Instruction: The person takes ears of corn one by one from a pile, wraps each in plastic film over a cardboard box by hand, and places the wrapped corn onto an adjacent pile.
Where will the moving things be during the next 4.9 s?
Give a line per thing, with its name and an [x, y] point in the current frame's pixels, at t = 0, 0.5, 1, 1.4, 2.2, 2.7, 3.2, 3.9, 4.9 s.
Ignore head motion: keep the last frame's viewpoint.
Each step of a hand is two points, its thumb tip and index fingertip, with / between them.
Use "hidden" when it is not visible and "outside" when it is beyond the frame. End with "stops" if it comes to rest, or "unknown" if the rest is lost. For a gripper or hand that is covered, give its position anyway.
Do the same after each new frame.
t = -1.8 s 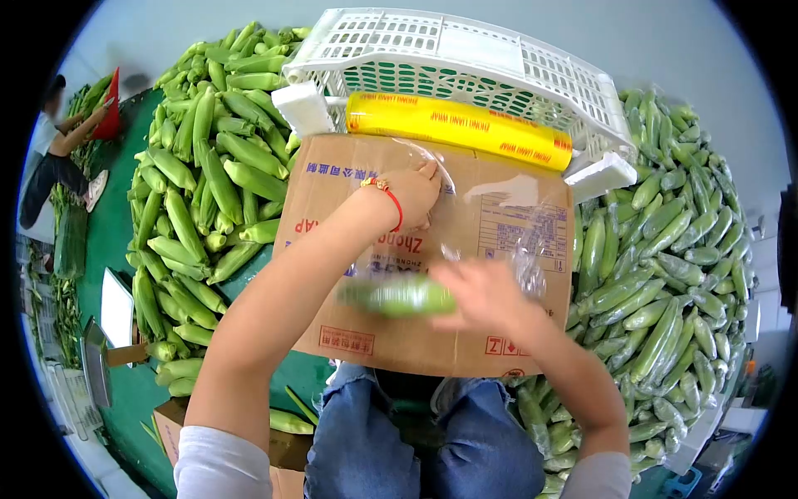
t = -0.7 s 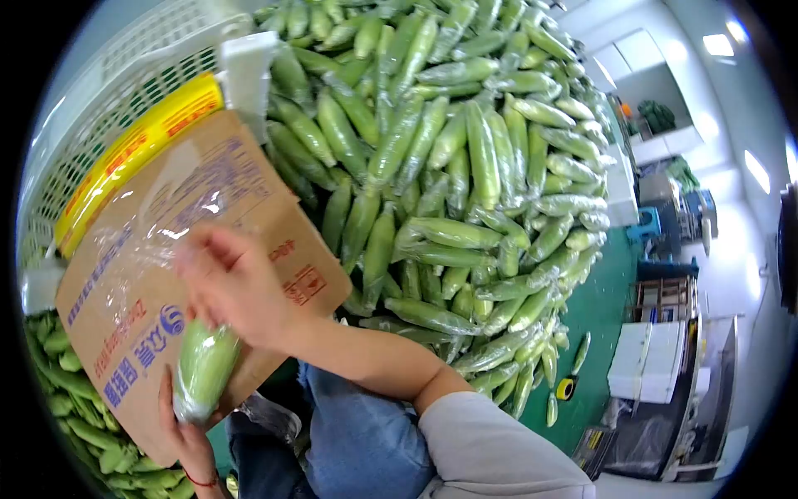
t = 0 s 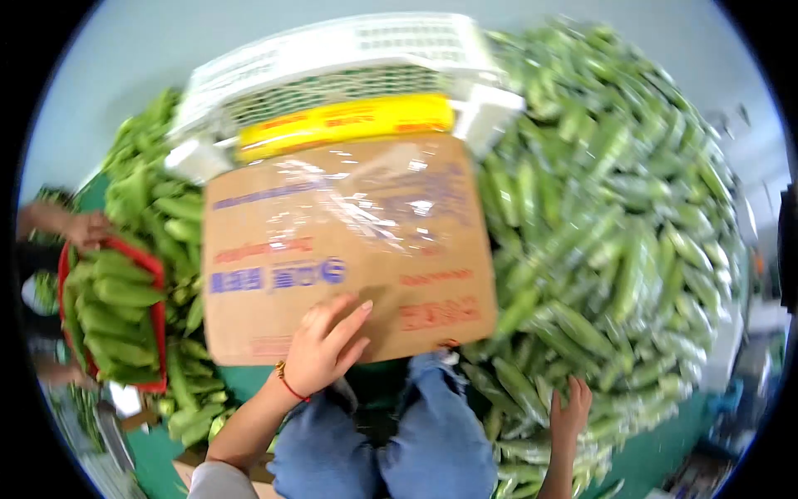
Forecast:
ear of corn: hidden hidden hidden hidden [221, 383] [375, 306] [314, 288] [321, 247] [314, 306]
left hand: [360, 344]/[367, 304] [248, 247]/[246, 240] [198, 387]/[176, 375] [199, 390]/[179, 375] [219, 402]/[219, 385] [333, 331]/[351, 293] [276, 240]/[281, 241] [308, 225]/[304, 172] [259, 272]/[254, 252]
right hand: [556, 395]/[572, 378] [432, 230]/[430, 232] [468, 323]/[468, 324] [454, 327]/[456, 320] [450, 327]/[452, 326] [440, 340]/[438, 323] [352, 278]/[365, 262] [320, 271]/[312, 231] [342, 345]/[345, 284]

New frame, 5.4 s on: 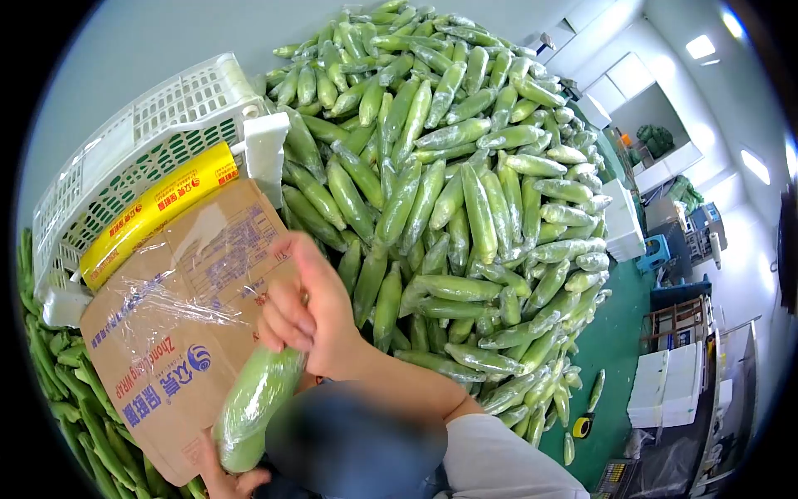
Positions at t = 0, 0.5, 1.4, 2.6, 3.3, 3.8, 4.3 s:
ear of corn: [259, 397] [525, 175] hidden hidden hidden hidden hidden
ear of corn: hidden hidden hidden [196, 385] [185, 352] [263, 468] [197, 416]
left hand: [252, 456]/[210, 411] [249, 421]/[218, 380] outside/[171, 497] [192, 445]/[183, 435] [155, 342]/[117, 318] [158, 321]/[141, 288] [135, 369]/[121, 339]
right hand: [316, 248]/[274, 240] [533, 171]/[515, 167] [318, 371]/[321, 371] [211, 362]/[208, 337] [213, 398]/[178, 364] [295, 470]/[272, 436] [198, 381]/[190, 446]

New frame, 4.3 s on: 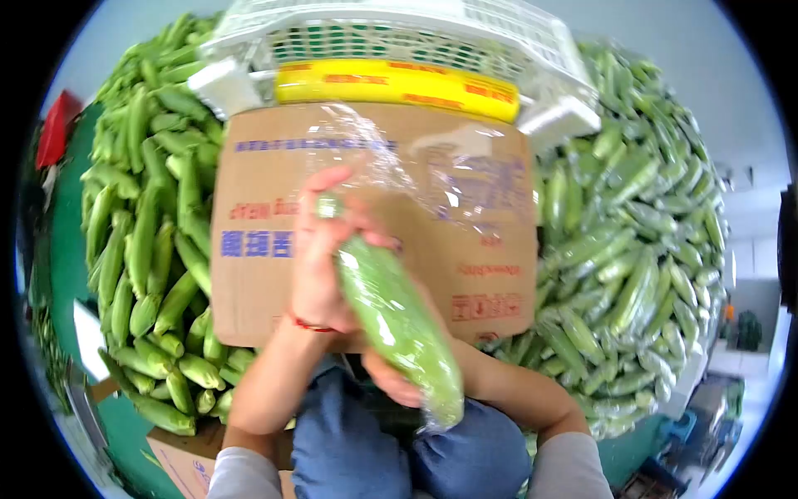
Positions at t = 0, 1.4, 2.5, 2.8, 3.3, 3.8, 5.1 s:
ear of corn: hidden hidden [148, 312] [257, 311] [393, 262] [387, 261] [385, 366]
left hand: [347, 218]/[338, 171] [319, 274]/[310, 231] [150, 332]/[131, 309] [227, 336]/[207, 294] [374, 324]/[357, 282] [357, 242]/[352, 229] [364, 196]/[371, 142]
right hand: [412, 280]/[338, 339] [556, 275]/[562, 242] [487, 333]/[486, 338] [482, 334]/[483, 334] [429, 257]/[445, 238] [419, 240]/[438, 243] [421, 391]/[406, 345]

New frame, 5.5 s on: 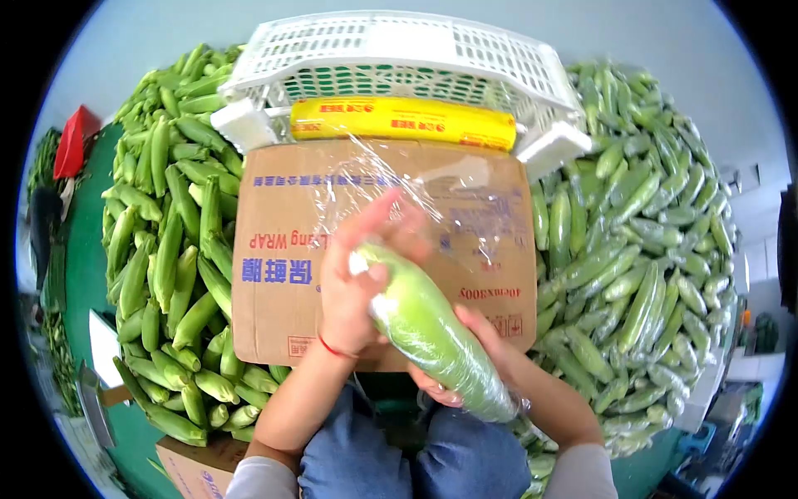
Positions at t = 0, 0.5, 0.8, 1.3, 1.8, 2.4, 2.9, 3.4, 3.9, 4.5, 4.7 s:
ear of corn: [430, 331] [363, 319] [434, 355] [611, 385] [626, 393] stops
ear of corn: hidden hidden hidden hidden hidden hidden [181, 330] [431, 306] [373, 291] [384, 245] [350, 287]
left hand: [389, 265]/[380, 199] [314, 266]/[317, 239] [386, 374]/[387, 311] [460, 385]/[500, 353] [313, 243]/[312, 211] [238, 363]/[236, 353] [186, 363]/[168, 338] [390, 330]/[414, 296] [342, 223]/[344, 221] [365, 204]/[362, 154] [359, 221]/[362, 169]
right hand: [460, 292]/[409, 362] [433, 358]/[445, 310] [571, 292]/[564, 263] [623, 383]/[633, 387] [494, 289]/[505, 252] [487, 344]/[487, 347] [486, 339]/[484, 343] [499, 343]/[498, 318] [407, 278]/[419, 261] [385, 266]/[382, 216] [381, 308]/[381, 263]

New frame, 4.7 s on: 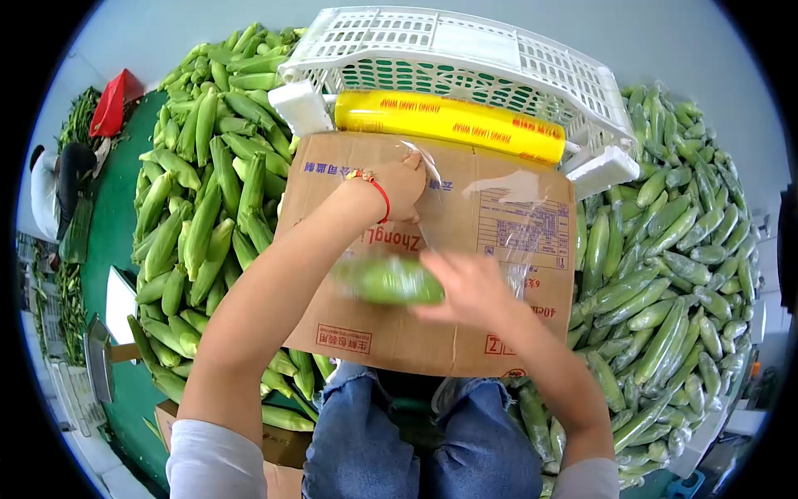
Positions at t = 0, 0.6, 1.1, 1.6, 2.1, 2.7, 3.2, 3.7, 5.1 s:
ear of corn: [393, 281] [442, 327] [489, 328] [585, 330] hidden hidden hidden hidden hidden
ear of corn: hidden hidden hidden hidden hidden [235, 326] [261, 343] [460, 312] [435, 294]
left hand: [408, 216]/[416, 166] [414, 238]/[421, 195] [375, 279]/[400, 281] [513, 375]/[551, 326] [368, 288]/[375, 242] [306, 359]/[303, 353] [267, 357]/[259, 351] [400, 337]/[432, 297] [416, 277]/[405, 267]
right hand: [420, 306]/[427, 261] [473, 301]/[402, 353] [603, 289]/[593, 257] [542, 339]/[540, 320] [663, 288]/[668, 275] [519, 353]/[518, 357] [514, 354]/[513, 356] [523, 362]/[524, 356] [435, 318]/[445, 272]

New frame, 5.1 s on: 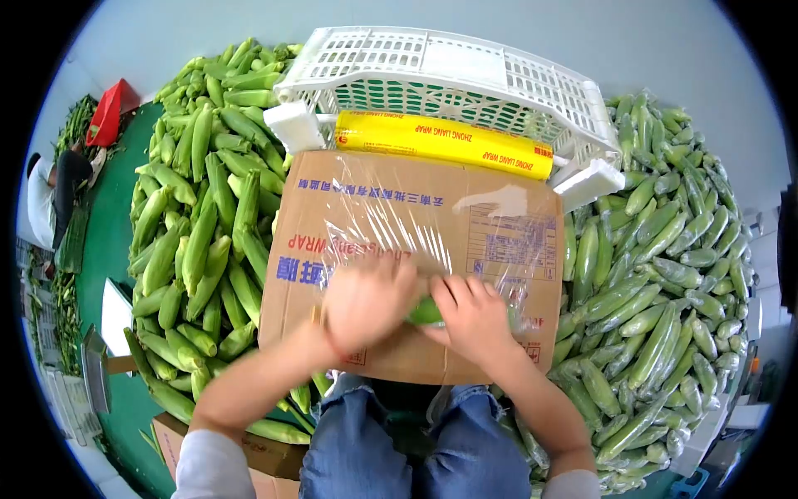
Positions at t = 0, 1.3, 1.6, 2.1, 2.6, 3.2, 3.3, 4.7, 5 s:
ear of corn: [426, 308] [407, 329] [437, 308] [551, 334] hidden hidden hidden hidden hidden
ear of corn: hidden hidden hidden hidden hidden hidden hidden [402, 303] [423, 340]
yellow roll of plastic film: [444, 140] [444, 140] [444, 140] [444, 140] [444, 140] [430, 140] [423, 141] [439, 144] [439, 144]
left hand: [409, 293]/[397, 283] [370, 233]/[378, 228] [315, 272]/[337, 262] [458, 391]/[481, 331] [380, 338]/[392, 300] [297, 324]/[294, 318] [274, 340]/[270, 333] [338, 267]/[337, 262] [403, 355]/[393, 306]
right hand: [428, 332]/[436, 287] [464, 326]/[376, 365] [479, 342]/[502, 299] [544, 334]/[554, 296] [731, 300]/[734, 299] [546, 333]/[544, 334] [520, 363]/[519, 365] [447, 294]/[456, 287] [443, 320]/[461, 324]

